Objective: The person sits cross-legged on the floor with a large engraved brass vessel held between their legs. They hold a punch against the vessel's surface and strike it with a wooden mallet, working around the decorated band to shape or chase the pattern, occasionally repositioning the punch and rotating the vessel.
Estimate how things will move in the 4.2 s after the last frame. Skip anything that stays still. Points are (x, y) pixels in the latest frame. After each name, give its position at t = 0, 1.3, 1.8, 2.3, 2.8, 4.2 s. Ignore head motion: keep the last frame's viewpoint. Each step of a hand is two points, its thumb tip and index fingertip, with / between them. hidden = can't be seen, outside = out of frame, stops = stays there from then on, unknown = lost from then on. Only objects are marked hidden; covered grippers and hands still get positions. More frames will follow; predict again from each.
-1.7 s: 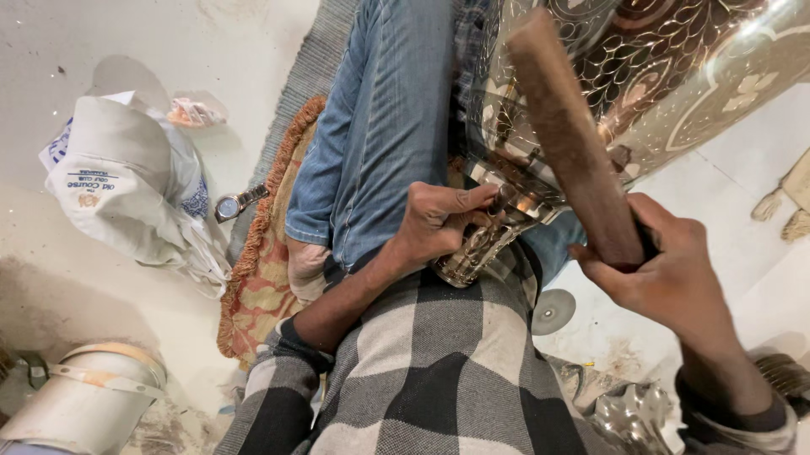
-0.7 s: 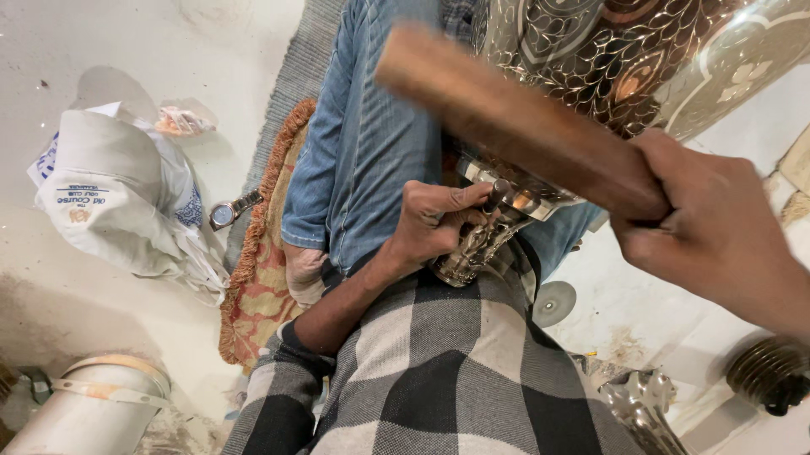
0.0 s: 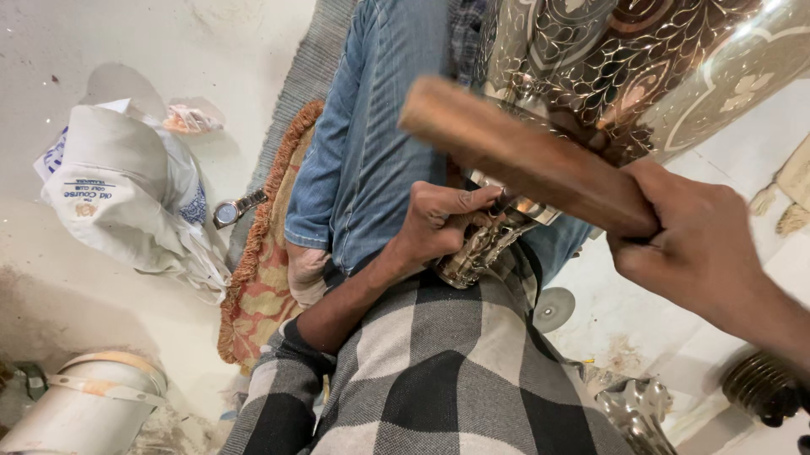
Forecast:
wooden mallet stick: (529, 159) (488, 172) (572, 184) (588, 185) (590, 190) (554, 147)
small metal punch: (499, 205) (411, 230) (515, 217) (521, 220) (521, 223) (484, 206)
large engraved brass vessel: (614, 76) (511, 58) (621, 73) (629, 76) (624, 78) (614, 87)
left hand: (476, 209)/(499, 189) (377, 228)/(398, 216) (471, 226)/(505, 204) (476, 223)/(512, 207) (472, 227)/(508, 212) (467, 223)/(490, 195)
right hand: (617, 246)/(627, 202) (520, 279)/(536, 247) (631, 268)/(644, 240) (632, 263)/(645, 238) (624, 262)/(634, 234) (573, 270)/(580, 216)

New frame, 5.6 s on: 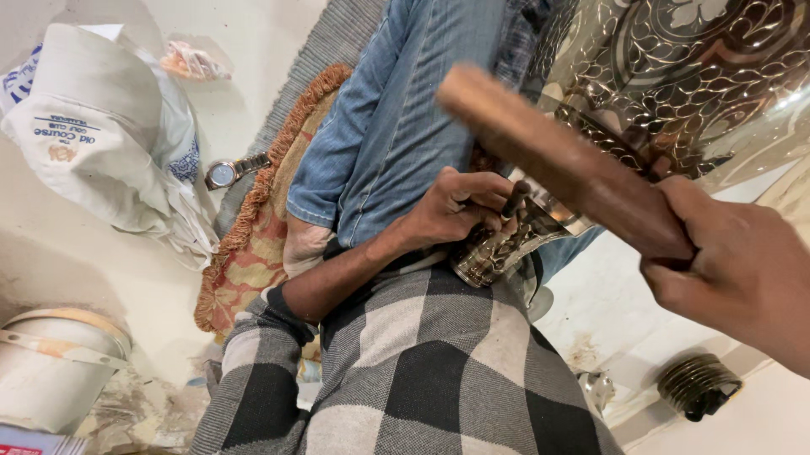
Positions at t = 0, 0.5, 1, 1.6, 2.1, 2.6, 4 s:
wooden mallet stick: (566, 164) (584, 154) (607, 129) (579, 178) (574, 182) (573, 190) (573, 162)
large engraved brass vessel: (658, 91) (673, 89) (672, 87) (670, 85) (667, 83) (669, 80) (661, 75)
left hand: (486, 213)/(522, 195) (496, 214)/(531, 196) (496, 217)/(530, 198) (491, 210)/(527, 193) (499, 210)/(526, 193) (492, 205)/(526, 192) (494, 198)/(526, 188)
right hand: (653, 274)/(671, 232) (677, 271)/(685, 229) (665, 266)/(681, 226) (658, 271)/(675, 225) (669, 279)/(679, 235) (677, 285)/(678, 243) (652, 256)/(666, 216)

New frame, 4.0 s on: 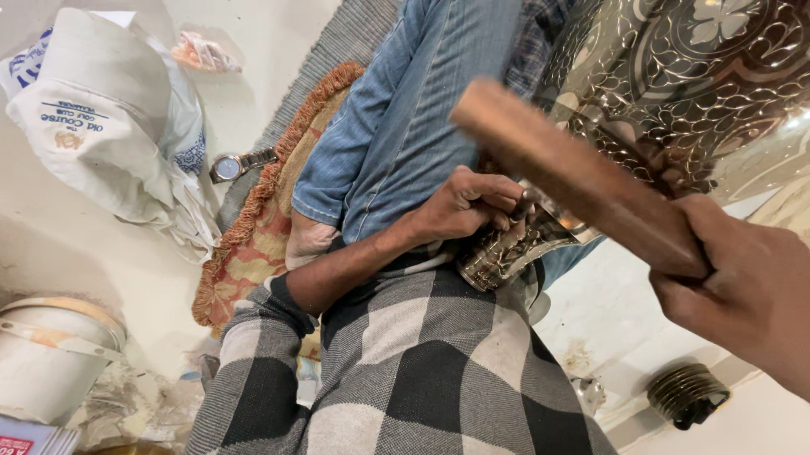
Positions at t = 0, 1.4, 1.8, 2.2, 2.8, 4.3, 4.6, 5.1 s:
wooden mallet stick: (580, 179) (663, 103) (593, 169) (630, 100) (687, 93) (630, 103) (619, 109) (591, 135)
small metal punch: (523, 205) (535, 171) (536, 180) (541, 169) (543, 171) (540, 177) stops
large engraved brass vessel: (671, 99) (713, 70) (718, 61) (714, 58) (730, 64) (706, 65) stops
left hand: (497, 209)/(530, 201) (510, 187)/(542, 153) (521, 189)/(551, 154) (521, 190)/(550, 153) (513, 189)/(550, 156) (517, 187)/(544, 167) stops
right hand: (654, 277)/(669, 238) (698, 256)/(713, 196) (696, 273)/(705, 213) (705, 252)/(720, 202) (685, 234)/(724, 188) (693, 256)/(712, 202) (681, 252)/(698, 209) (680, 254)/(701, 210)

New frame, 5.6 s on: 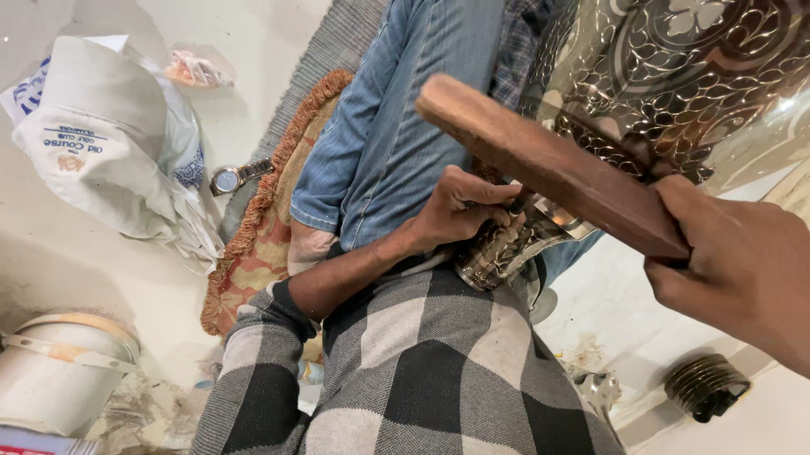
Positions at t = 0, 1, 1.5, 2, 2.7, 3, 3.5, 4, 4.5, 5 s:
wooden mallet stick: (554, 167) (678, 141) (586, 162) (561, 186) (656, 169) (567, 181) (574, 194) (542, 184) (533, 194) (487, 196)
small metal punch: (520, 201) (541, 214) (544, 216) (531, 211) (514, 205) (507, 209) hidden hidden hidden (466, 231)
large engraved brass vessel: (658, 88) (627, 95) (658, 85) (661, 87) (616, 113) (633, 113) (623, 109) (625, 116) (614, 126) (574, 136)
left hand: (506, 206)/(524, 190) (510, 219)/(540, 202) (503, 221)/(544, 203) (499, 202)/(536, 190) (494, 217)/(515, 188) (495, 209)/(519, 194) (490, 210)/(512, 202) (497, 215)/(514, 195) (484, 218)/(502, 204) (467, 233)/(477, 229)
right hand: (642, 273)/(660, 231) (623, 281)/(649, 247) (635, 287)/(653, 240) (648, 306)/(659, 270) (564, 249)/(587, 243) (588, 245)/(613, 219) (673, 264)/(675, 239) (641, 260)/(656, 230) (642, 276)/(654, 246) (594, 279)/(601, 256)

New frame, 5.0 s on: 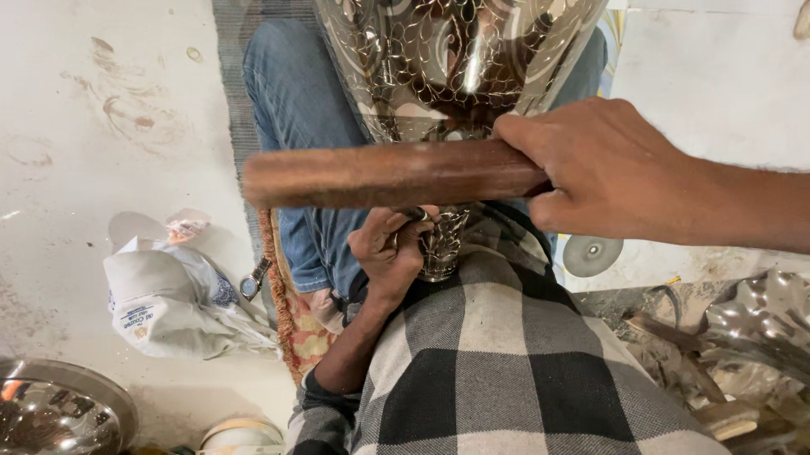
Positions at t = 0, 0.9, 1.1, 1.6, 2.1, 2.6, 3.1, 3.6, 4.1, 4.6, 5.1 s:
wooden mallet stick: (395, 174) (432, 190) (435, 198) (479, 100) (432, 175) (456, 184) (445, 157) (470, 189) (555, 159) (555, 183) (572, 185)
small metal punch: (413, 212) hidden hidden (407, 205) (434, 215) hidden hidden hidden (494, 214) stops
large engraved brass vessel: (453, 66) (460, 68) (461, 72) (486, 58) (478, 65) (484, 66) (493, 61) (492, 63) (484, 69) (486, 64) (486, 71)
left hand: (418, 214)/(419, 206) (427, 221)/(433, 211) (433, 224)/(439, 214) (422, 218)/(418, 197) (436, 218)/(438, 205) (446, 218)/(449, 209) (452, 215)/(461, 204) (455, 224)/(465, 208) (454, 228)/(473, 206) (452, 233)/(477, 206) (460, 234)/(476, 210)
right hand: (553, 190)/(547, 162) (567, 191)/(547, 156) (571, 194)/(539, 157) (537, 207)/(545, 184) (543, 196)/(518, 152) (603, 188)/(597, 152) (570, 205)/(554, 167) (579, 205)/(572, 172) (582, 214)/(601, 214) (591, 222)/(593, 204) (585, 222)/(592, 209)

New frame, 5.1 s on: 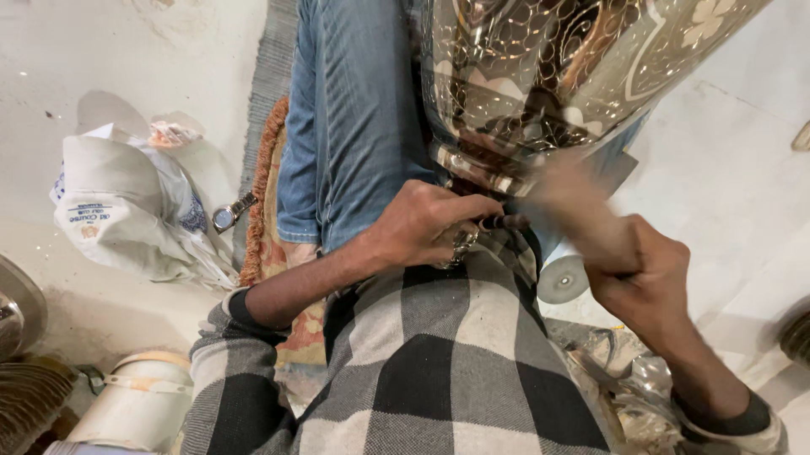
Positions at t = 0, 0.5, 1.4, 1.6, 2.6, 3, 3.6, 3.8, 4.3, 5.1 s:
wooden mallet stick: (585, 212) (564, 213) (605, 218) (616, 179) (559, 226) (561, 207) (545, 207) (546, 200) (596, 191) (594, 186)
small metal punch: (504, 221) (503, 228) (468, 164) (486, 190) hidden hidden hidden hidden (498, 210) (493, 210)
large engraved brass vessel: (551, 76) (557, 66) (556, 66) (549, 66) (561, 63) (560, 64) (562, 62) (565, 61) (564, 47) (567, 49)
left hand: (467, 227)/(492, 207) (454, 230)/(491, 209) (458, 202)/(468, 166) (465, 204)/(479, 173) (465, 209)/(506, 195) (470, 212)/(513, 194) (466, 217)/(502, 194) (465, 217)/(502, 195) (459, 220)/(497, 194) (449, 213)/(480, 193)
right hand: (585, 250)/(596, 240) (575, 251)/(587, 240) (555, 263)/(575, 256) (547, 250)/(562, 240) (605, 253)/(627, 240) (600, 250)/(619, 237) (594, 244)/(614, 226) (598, 244)/(610, 225) (593, 245)/(607, 220) (596, 252)/(599, 226)

